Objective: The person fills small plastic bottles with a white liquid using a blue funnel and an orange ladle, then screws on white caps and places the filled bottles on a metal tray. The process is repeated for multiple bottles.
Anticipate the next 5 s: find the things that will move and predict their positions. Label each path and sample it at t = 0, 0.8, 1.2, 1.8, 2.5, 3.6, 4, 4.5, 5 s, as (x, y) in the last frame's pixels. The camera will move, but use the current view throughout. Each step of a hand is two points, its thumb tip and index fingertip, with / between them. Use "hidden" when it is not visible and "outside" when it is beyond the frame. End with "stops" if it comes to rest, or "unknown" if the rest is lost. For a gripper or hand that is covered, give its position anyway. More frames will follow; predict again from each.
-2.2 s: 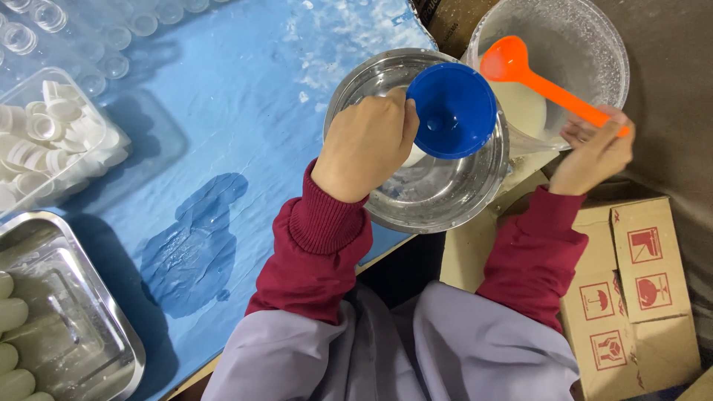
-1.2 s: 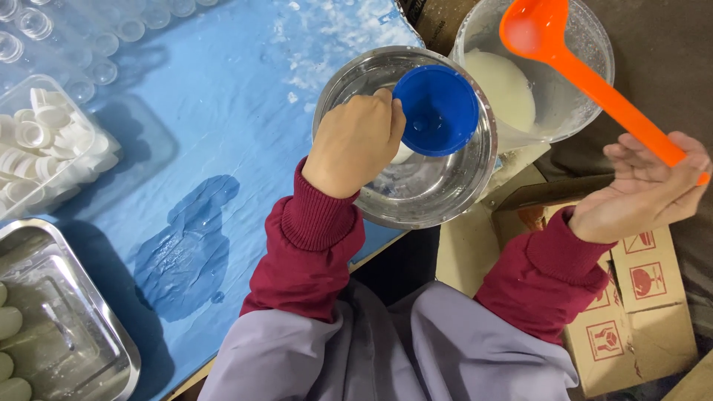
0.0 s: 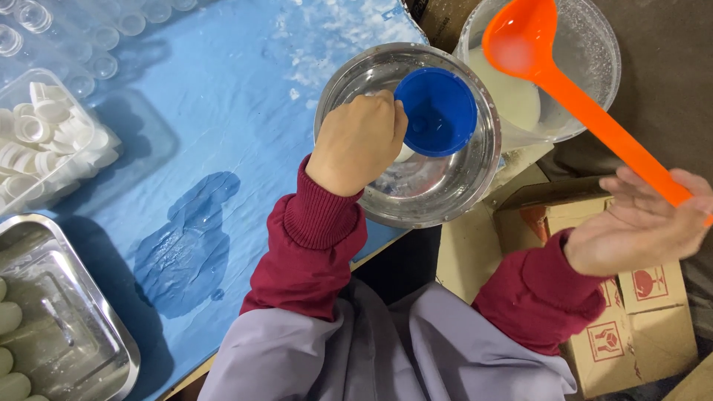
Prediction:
orange ladle: (579, 105) (515, 152) (518, 149) (570, 68) (519, 103) (584, 79) (566, 121) (539, 142) (532, 141)
right hand: (709, 210)/(673, 171) (645, 239)/(618, 215) (642, 243)/(621, 221) (638, 139)/(622, 111) (556, 100)/(536, 99) (696, 157)/(665, 129) outside/(689, 189) (686, 253)/(660, 224) (671, 241)/(647, 220)

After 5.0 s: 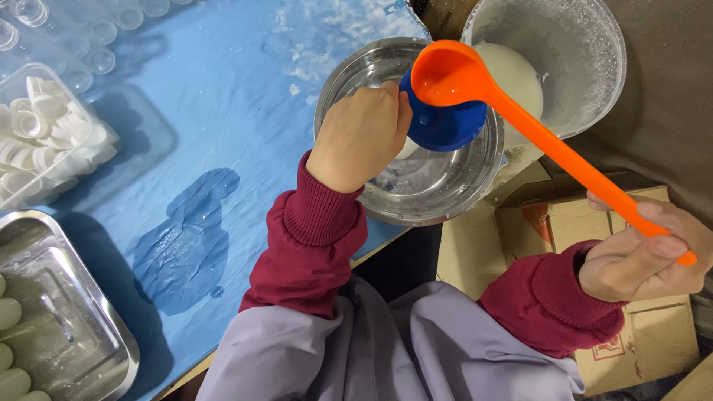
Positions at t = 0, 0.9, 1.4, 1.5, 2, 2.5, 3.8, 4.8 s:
blue funnel: (442, 115) (447, 103) (446, 103) (446, 102) (443, 100) (438, 102) (441, 98) (443, 99)
orange ladle: (539, 136) (504, 92) (533, 84) (541, 76) (547, 87) (579, 108) (602, 98) (535, 85)
right hand: (681, 239)/(656, 217) (523, 101)/(519, 97) (597, 99)/(578, 89) (618, 104)/(592, 96) (621, 130)/(594, 121) outside/(693, 168) outside (601, 101)/(578, 93)

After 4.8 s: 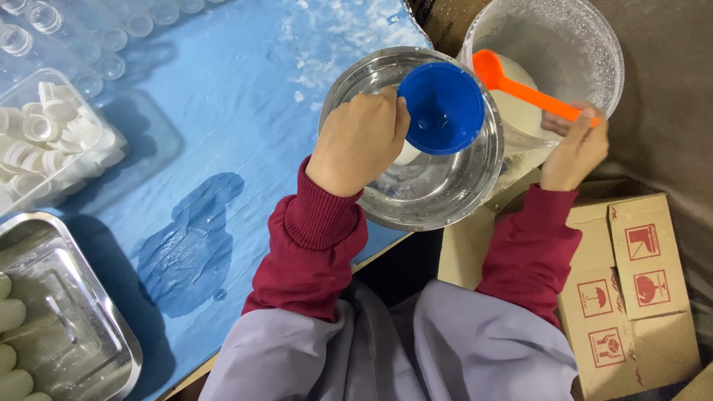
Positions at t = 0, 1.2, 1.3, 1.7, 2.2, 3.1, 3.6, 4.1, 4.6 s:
blue funnel: (440, 108) (434, 111) (434, 115) (437, 121) (435, 115) (440, 103) (364, 86) (367, 111) (376, 112)
orange ladle: (530, 95) (568, 119) (558, 134) (526, 153) (521, 158) (524, 152) (498, 119) (457, 126) (450, 124)
left hand: (400, 102)/(383, 129) (395, 103)/(379, 133) (394, 104)/(380, 131) (396, 100)/(382, 126) (395, 102)/(379, 128) (394, 92)/(382, 116) (325, 88)/(312, 114) (326, 102)/(320, 107) (364, 119)/(353, 100)
right hand: (595, 111)/(573, 103) outside/(689, 186) (712, 225)/(679, 198) (657, 247)/(630, 220) (648, 269)/(628, 245) (656, 272)/(636, 245) (588, 186)/(565, 160) (530, 144)/(509, 139) (417, 145)/(446, 109)

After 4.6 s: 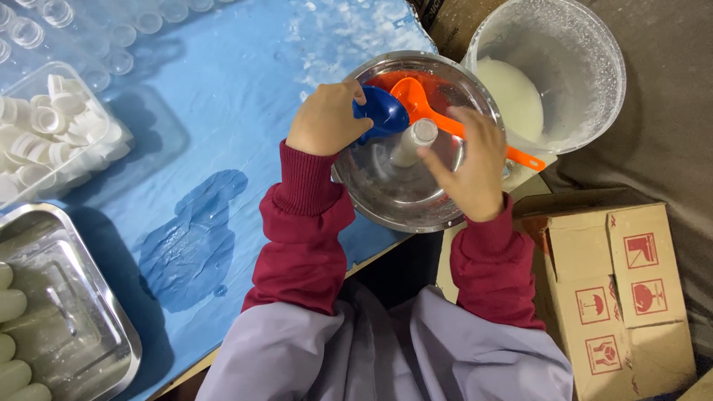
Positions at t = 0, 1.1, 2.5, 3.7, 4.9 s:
small plastic bottle: (413, 143) (425, 152) outside (30, 333) outside
white bottle cap: hidden hidden hidden (1, 192) (76, 214)
left hand: (369, 121)/(358, 102) (367, 116)/(358, 102) (256, 276)/(227, 222) (177, 268)/(134, 253) (161, 272)/(111, 261)
right hand: (421, 148)/(450, 112) (433, 148)/(459, 127) (207, 288)/(231, 237) (8, 212)/(15, 193) (62, 209)/(76, 202)

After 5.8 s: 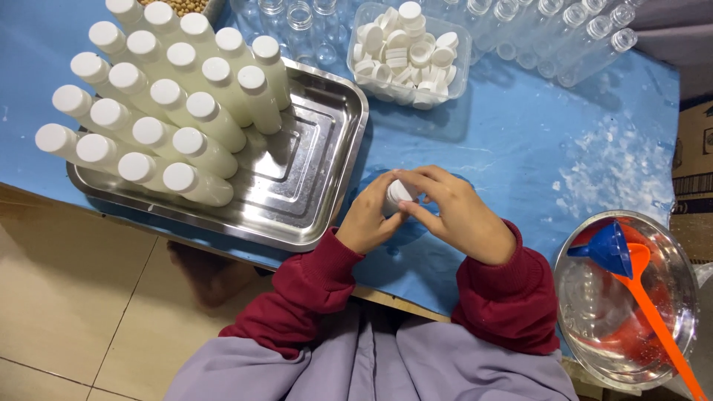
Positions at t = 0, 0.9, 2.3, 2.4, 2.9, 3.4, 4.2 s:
small plastic bottle: (393, 202) (394, 203) (398, 231) (396, 232) (399, 234) (402, 226) (439, 184)
white bottle cap: (400, 193) (401, 192) (406, 227) (404, 228) (409, 231) (408, 218) hidden
left hand: (412, 206)/(404, 174) (412, 209)/(406, 179) (411, 223)/(411, 208) (407, 222)/(410, 210) (408, 225)/(413, 216) (422, 219)/(411, 200) (426, 222)/(397, 177)
right hand: (401, 203)/(393, 176) (379, 204)/(416, 177) (385, 230)/(422, 231) (386, 229)/(421, 232) (388, 230)/(420, 226) (389, 227)/(414, 208) (471, 158)/(439, 165)

